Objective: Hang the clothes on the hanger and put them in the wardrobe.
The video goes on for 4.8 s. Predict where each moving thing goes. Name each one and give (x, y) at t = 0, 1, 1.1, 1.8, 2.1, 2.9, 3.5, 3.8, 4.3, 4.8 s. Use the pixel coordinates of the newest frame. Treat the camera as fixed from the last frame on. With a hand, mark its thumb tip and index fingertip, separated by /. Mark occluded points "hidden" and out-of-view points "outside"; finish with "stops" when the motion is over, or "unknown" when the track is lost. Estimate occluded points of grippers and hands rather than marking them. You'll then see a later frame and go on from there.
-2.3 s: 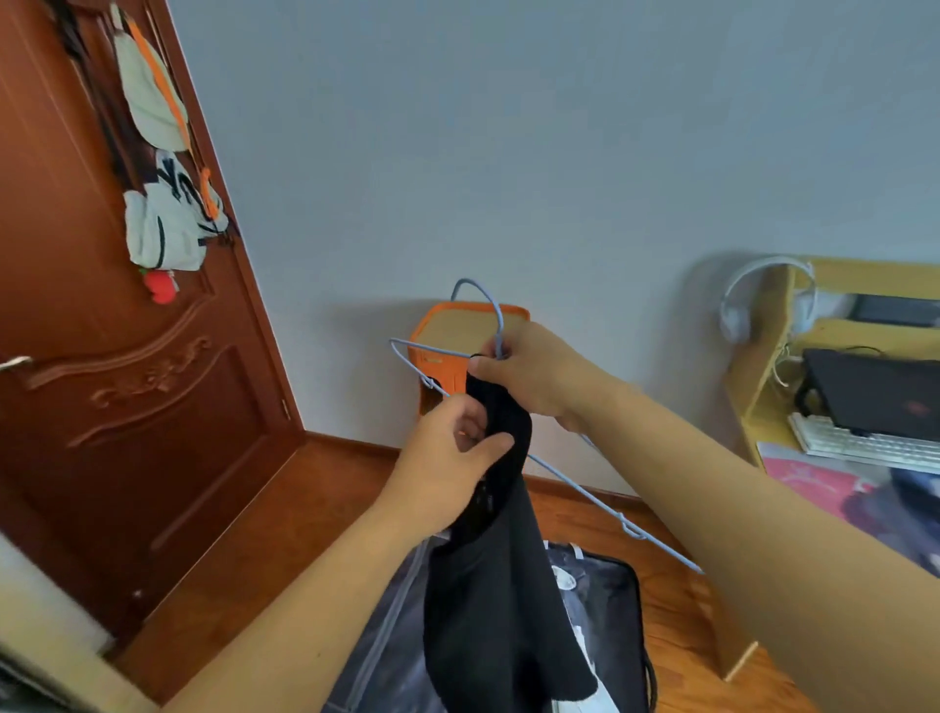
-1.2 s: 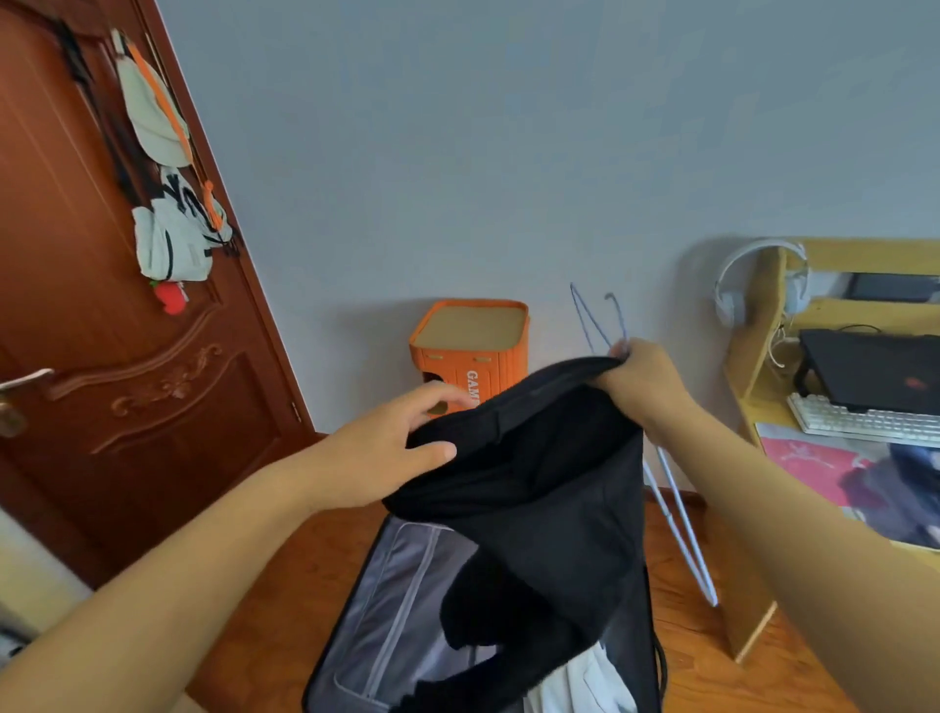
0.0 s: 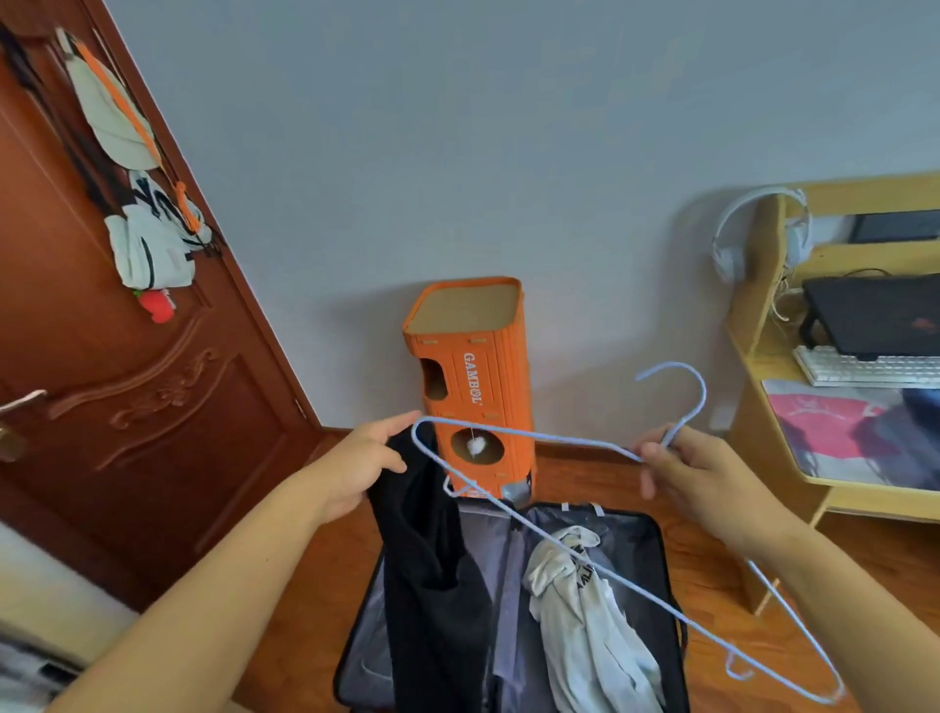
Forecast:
lavender-blue wire hanger: (624, 507) (516, 495) (523, 485) (523, 481) (521, 441) (507, 366) (433, 364) (370, 430) (393, 428) (441, 434)
black RECTANGLE long-sleeve shirt: (429, 581) (486, 581) (485, 578) (453, 546) (440, 537) (413, 549) (397, 540) (420, 566) (443, 549) (458, 557)
left hand: (393, 480)/(425, 422) (430, 416)/(452, 394) (438, 417)/(445, 404) (477, 435)/(483, 401) (495, 399)/(481, 404) (460, 334)/(457, 350) (385, 335)/(405, 320) (308, 396)/(318, 376) (335, 398)/(336, 386) (391, 408)/(393, 394)
right hand: (641, 442)/(634, 462) (530, 432)/(522, 468) (537, 432)/(526, 465) (534, 437)/(527, 471) (544, 387)/(543, 416) (520, 523)/(506, 515) (511, 491)/(504, 503) (603, 445)/(589, 451) (642, 423)/(635, 437) (549, 414)/(561, 438)

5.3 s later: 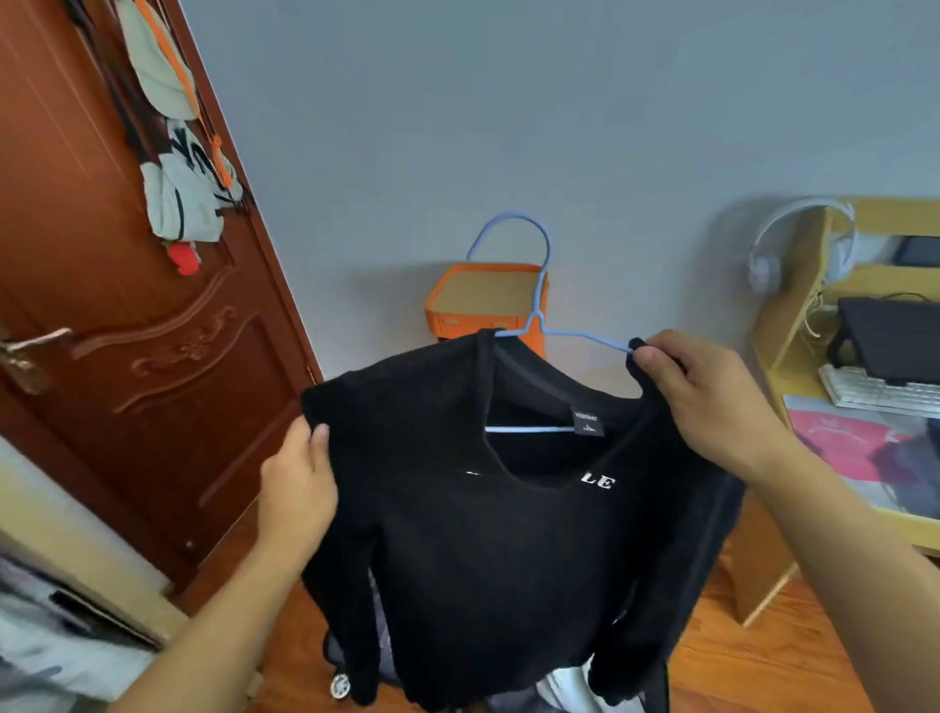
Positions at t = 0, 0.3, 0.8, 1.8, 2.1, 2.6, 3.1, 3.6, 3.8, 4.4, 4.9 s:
lavender-blue wire hanger: (532, 368) (531, 369) (477, 397) (266, 402) (208, 406) (46, 407) outside outside outside hidden hidden
black RECTANGLE long-sleeve shirt: (507, 522) (499, 516) (493, 507) (315, 527) (248, 555) (144, 577) (138, 521) outside outside hidden hidden
left hand: (319, 428)/(328, 434) (255, 395)/(260, 380) (399, 388)/(396, 388) (165, 394)/(180, 377) (109, 389)/(133, 372) outside outside outside unknown
right hand: (640, 349)/(649, 381) (638, 360)/(639, 384) (648, 358)/(626, 359) (567, 372)/(549, 382) (325, 421)/(351, 424) (185, 413)/(149, 376) (210, 354)/(135, 293) outside unknown

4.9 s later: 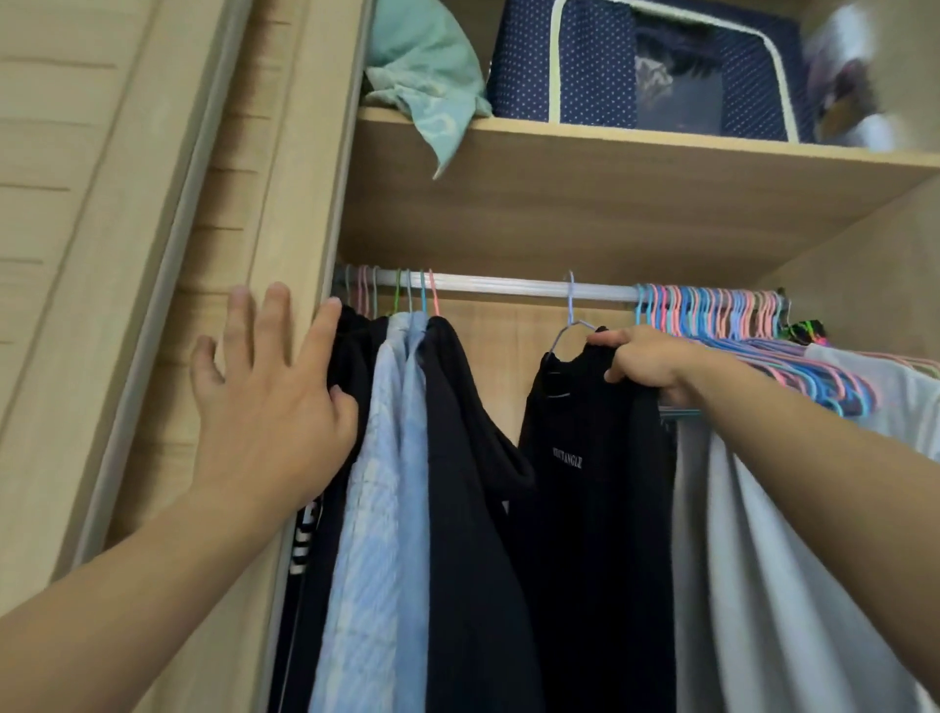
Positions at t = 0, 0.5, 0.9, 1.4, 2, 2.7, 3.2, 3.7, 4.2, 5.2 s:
lavender-blue wire hanger: (573, 345) (575, 353) (415, 317) (442, 323) (442, 323) (442, 323) hidden hidden hidden hidden
black RECTANGLE long-sleeve shirt: (595, 522) (606, 537) (484, 572) (484, 549) (484, 549) (484, 549) hidden hidden hidden hidden
turquoise wire hanger: hidden hidden hidden (640, 366) (628, 371) (618, 483) hidden hidden hidden hidden
left hand: (330, 394)/(317, 304) (323, 397)/(317, 312) (344, 387)/(329, 323) (353, 379)/(323, 323) (346, 390)/(323, 330) (386, 450)/(365, 372) unknown
right hand: (613, 378)/(583, 341) (624, 374)/(617, 372) (405, 368)/(399, 359) (613, 375)/(617, 358) (699, 363)/(702, 347) (776, 559)/(755, 584) unknown

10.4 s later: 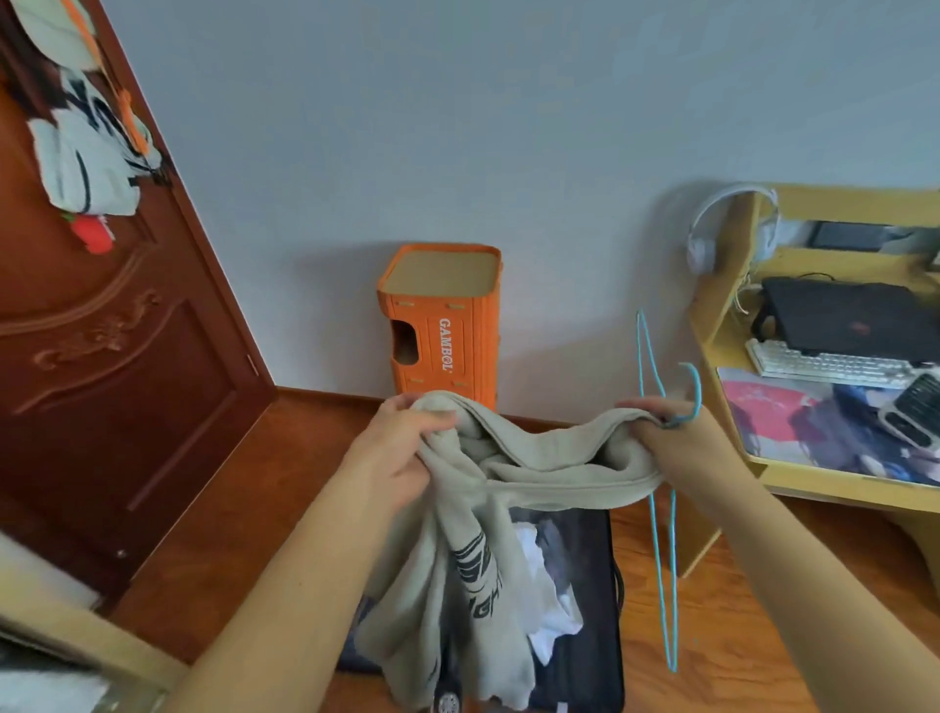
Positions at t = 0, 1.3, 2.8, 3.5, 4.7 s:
turquoise wire hanger: (656, 470) (574, 478) (637, 384) (548, 284) (476, 299)
light grey printed hoodie: (470, 537) (511, 527) (497, 504) (467, 468) (484, 480)
left hand: (461, 420)/(442, 402) (480, 389)/(485, 377) (563, 307)/(501, 342) (473, 246)/(417, 284) (386, 291)/(345, 317)
right hand: (638, 421)/(613, 410) (566, 407)/(565, 420) (655, 265)/(648, 330) (515, 448)/(535, 454) (557, 319)/(568, 339)

